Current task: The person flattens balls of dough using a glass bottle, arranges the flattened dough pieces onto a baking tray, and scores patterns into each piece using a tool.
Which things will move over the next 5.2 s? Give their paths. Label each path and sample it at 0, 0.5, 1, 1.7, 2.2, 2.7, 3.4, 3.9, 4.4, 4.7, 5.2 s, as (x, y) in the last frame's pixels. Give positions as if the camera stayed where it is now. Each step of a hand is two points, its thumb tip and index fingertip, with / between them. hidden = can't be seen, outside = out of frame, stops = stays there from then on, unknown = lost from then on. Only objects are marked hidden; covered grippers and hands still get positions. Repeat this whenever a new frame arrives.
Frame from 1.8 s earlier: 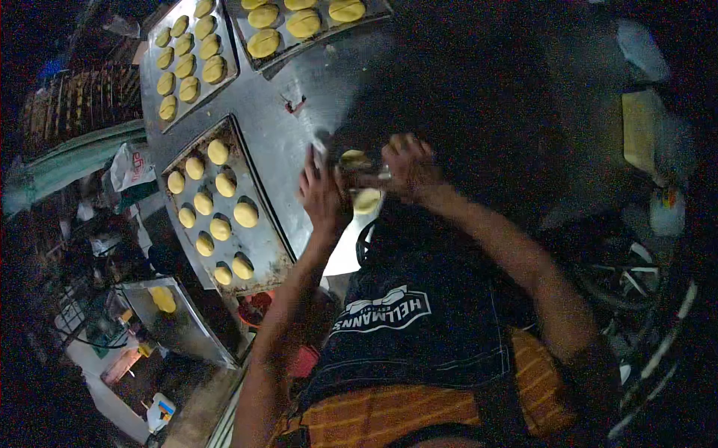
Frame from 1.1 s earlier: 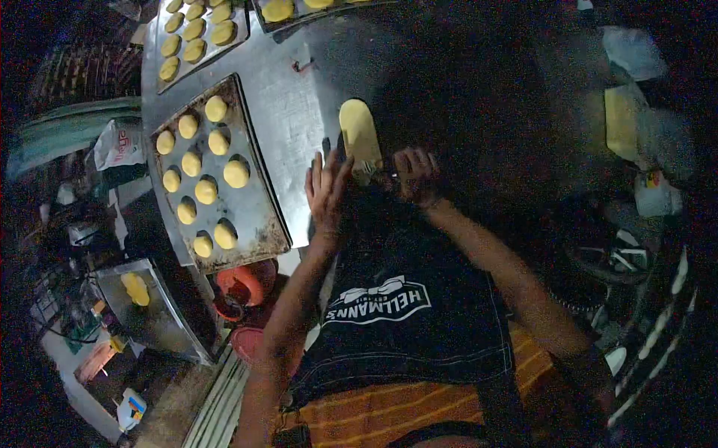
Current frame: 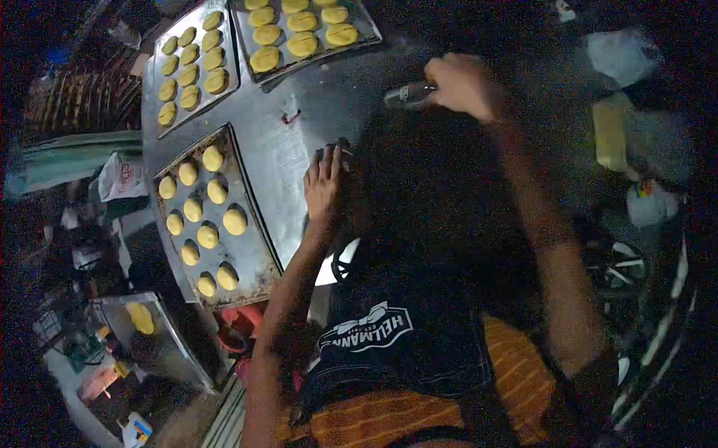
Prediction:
clear glass bottle: (420, 94) (374, 128) (307, 228) (307, 228) (307, 228) (402, 78) (434, 223) (371, 248) (376, 166) (392, 188) (365, 148)
yellow dough piece: (352, 190) (347, 195) (312, 250) (253, 266) stops
yellow dough piece: (227, 277) (227, 277) (227, 277) (224, 280) (223, 282) (312, 218) (352, 172) (353, 182) stops
left hand: (337, 170)/(339, 149) (338, 179)/(339, 175) (289, 272)/(276, 255) (216, 272)/(202, 268) (229, 281)/(212, 272) (321, 224)/(316, 212) (356, 190)/(346, 172) (332, 186)/(314, 161) (343, 172)/(336, 147) (366, 202)/(354, 183) (330, 119)/(314, 98)
right hand: (421, 90)/(435, 78) (403, 77)/(421, 57) (337, 264)/(327, 253) (289, 292)/(295, 293) (356, 137)/(350, 118) (408, 59)/(385, 47) (432, 213)/(443, 187) (374, 211)/(375, 176) (370, 188)/(376, 163) (378, 215)/(386, 180) (366, 131)/(378, 127)

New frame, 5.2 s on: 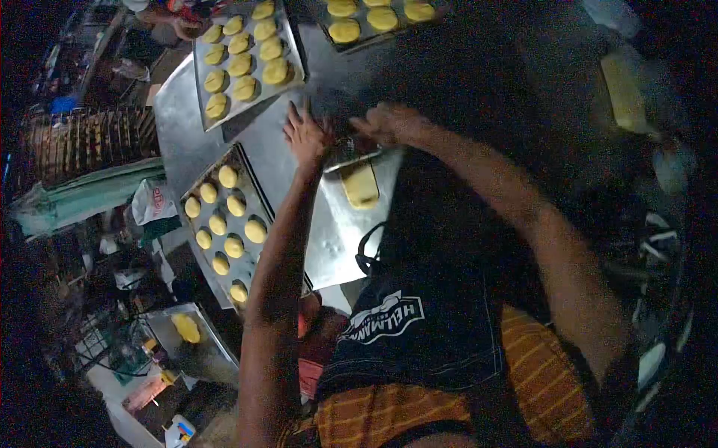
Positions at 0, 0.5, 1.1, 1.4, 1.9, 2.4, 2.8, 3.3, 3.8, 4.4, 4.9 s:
clear glass bottle: (351, 149) (372, 222) (337, 139) (358, 129) (403, 80) (336, 140) (336, 140) (382, 105) (418, 81) (411, 153) (366, 146)
yellow dough piece: (359, 183) (359, 183) (359, 183) (359, 183) (356, 170) (277, 292) (260, 287) stops
yellow dough piece: (238, 291) (238, 291) (238, 291) (238, 291) (238, 291) (238, 291) (238, 291) (234, 288) (326, 188) (366, 167) (369, 160)
left hand: (325, 123)/(306, 107) (349, 227)/(345, 208) (317, 109)/(297, 106) (318, 160)/(306, 144) (347, 176)/(342, 163) (269, 307)/(259, 296) (242, 289)/(235, 281) (241, 294)/(228, 287) (331, 200)/(318, 183) (373, 183)/(350, 158) (334, 135)/(321, 118)
right hand: (356, 130)/(370, 124) (385, 205)/(391, 193) (350, 131)/(365, 124) (387, 137)/(399, 140) (403, 72)/(402, 47) (314, 234)/(286, 206) (266, 303)/(269, 298) (306, 251)/(308, 244) (437, 66)/(435, 53) (414, 164)/(415, 143) (372, 161)/(381, 136)

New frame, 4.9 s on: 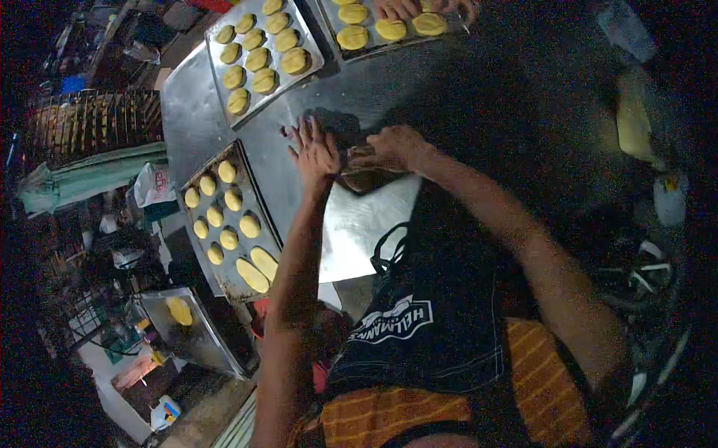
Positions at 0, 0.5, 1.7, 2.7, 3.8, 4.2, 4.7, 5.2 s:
clear glass bottle: (357, 158) (373, 182) (349, 139) (398, 126) (258, 249) (350, 173) (412, 144) (381, 188)
yellow dough piece: (359, 166) (359, 166) (359, 166) (350, 207) (226, 288) (234, 285) stops
yellow dough piece: (249, 226) (249, 226) (249, 226) (249, 226) (249, 226) (248, 221) (339, 181) (360, 176)
left hand: (330, 141)/(318, 123) (347, 188)/(342, 171) (314, 106)/(300, 98) (340, 219)/(332, 206) (218, 283)/(211, 279) (254, 221)/(249, 222) (348, 185)/(339, 179) (340, 187)/(318, 166)
right hand: (365, 170)/(376, 145) (379, 201)/(386, 170) (355, 128)/(383, 134) (398, 105)/(404, 73) (250, 306)/(251, 305) (369, 114)/(367, 101) (443, 159)/(444, 140) (401, 201)/(407, 179)

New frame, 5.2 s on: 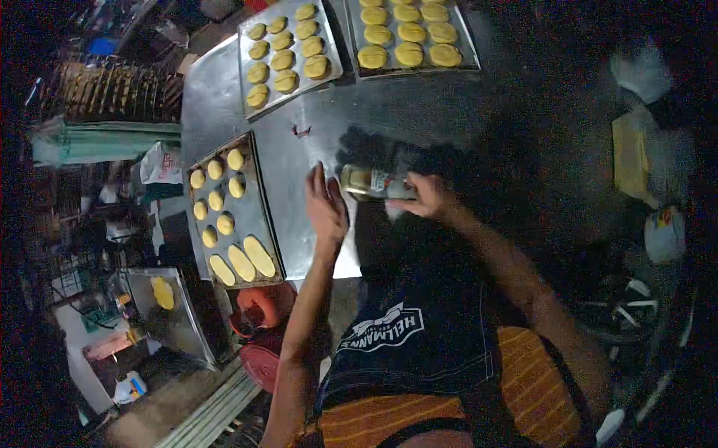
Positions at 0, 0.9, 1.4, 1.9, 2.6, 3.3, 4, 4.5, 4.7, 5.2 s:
clear glass bottle: (375, 184) (366, 175) (362, 193) (350, 160) (426, 127) (387, 133) (387, 133) (427, 126) (423, 141) (413, 187)
yellow dough piece: (359, 179) (359, 179) (359, 179) (359, 179) (362, 189) (261, 236) (251, 219) stops
yellow dough piece: (226, 224) (226, 224) (226, 224) (226, 224) (226, 224) (226, 224) (223, 227) (259, 223) (324, 192) (359, 178)
left hand: (338, 186)/(322, 164) (342, 173)/(327, 155) (343, 186)/(330, 168) (320, 130)/(307, 113) (350, 176)/(343, 161) (243, 240)/(241, 229) (221, 225)/(208, 217) (257, 226)/(253, 213) (323, 200)/(308, 182) (363, 197)/(355, 171)
right hand: (393, 205)/(401, 187) (372, 189)/(392, 168) (369, 193)/(382, 178) (361, 153)/(385, 148) (411, 100)/(418, 78) (276, 243)/(267, 226) (276, 228)/(285, 227) (455, 127)/(456, 112) (450, 163)/(460, 150) (429, 215)/(440, 206)

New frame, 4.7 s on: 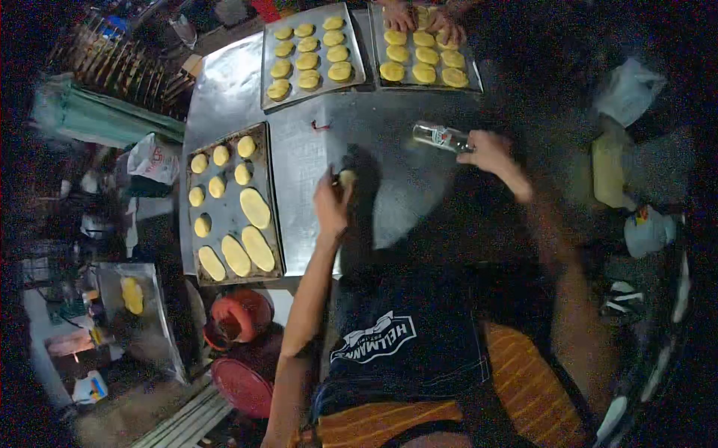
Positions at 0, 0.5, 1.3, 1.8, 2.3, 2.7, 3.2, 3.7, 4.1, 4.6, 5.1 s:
clear glass bottle: (443, 138) (428, 180) (384, 174) (374, 175) (375, 202) (373, 194) (371, 128) (440, 128) stops
yellow dough piece: (346, 178) (377, 171) (381, 163) (381, 163) (381, 163) (381, 163) (381, 163) (376, 183) (322, 209) (226, 220) (230, 217)
left hand: (345, 184)/(332, 166) (378, 191)/(375, 163) (360, 156)/(347, 138) (357, 149)/(346, 130) (362, 186)/(349, 166) (354, 176)/(346, 165) (350, 147)/(340, 130) (369, 175)/(367, 155) (312, 205)/(308, 190) (212, 211)/(210, 201) (207, 227)/(193, 216)
right hand: (464, 161)/(472, 150) (441, 208)/(451, 201) (387, 181)/(404, 174) (380, 167)/(396, 157) (382, 198)/(395, 194) (378, 180)/(396, 171) (405, 116)/(422, 119) (443, 111)/(452, 101) (381, 172)/(392, 128) (235, 228)/(238, 224) (266, 197)/(271, 196)

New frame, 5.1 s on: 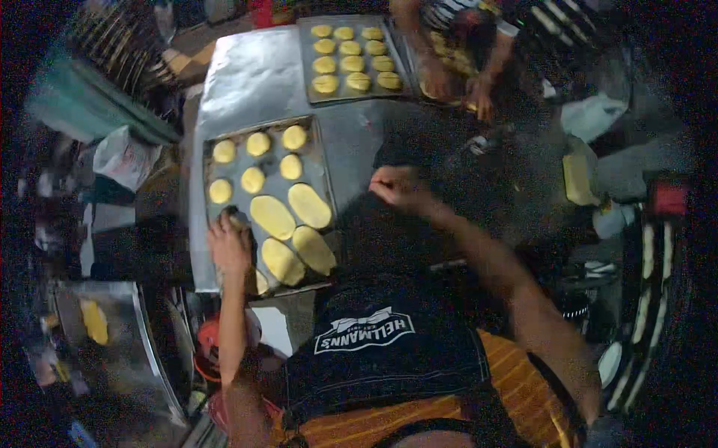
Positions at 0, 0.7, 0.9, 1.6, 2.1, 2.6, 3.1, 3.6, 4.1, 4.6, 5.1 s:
clear glass bottle: (480, 144) (491, 156) (480, 176) (442, 184) (449, 199) (418, 156) (448, 192) (433, 171) (480, 115) (499, 128) (490, 125)
yellow dough piece: (233, 223) (422, 175) (431, 176) (443, 176) (443, 176) (443, 176) (443, 176) (443, 176) (445, 176) (437, 182) (361, 206)
left hand: (244, 228)/(224, 213) (429, 179)/(418, 164) (435, 178)/(423, 161) (420, 172)/(410, 156) (444, 199)/(435, 188) (394, 137)/(380, 118) (439, 204)/(430, 184) (411, 155)/(402, 143) (429, 160)/(425, 146) (429, 176)/(425, 168) (358, 200)/(350, 187)
right hand: (373, 186)/(377, 185) (506, 175)/(508, 162) (498, 194)/(501, 182) (454, 192)/(456, 182) (448, 212)/(453, 186) (421, 147)/(430, 148) (449, 202)/(454, 188) (432, 160)/(434, 154) (483, 125)/(484, 124) (487, 115)/(496, 103) (372, 225)/(360, 213)

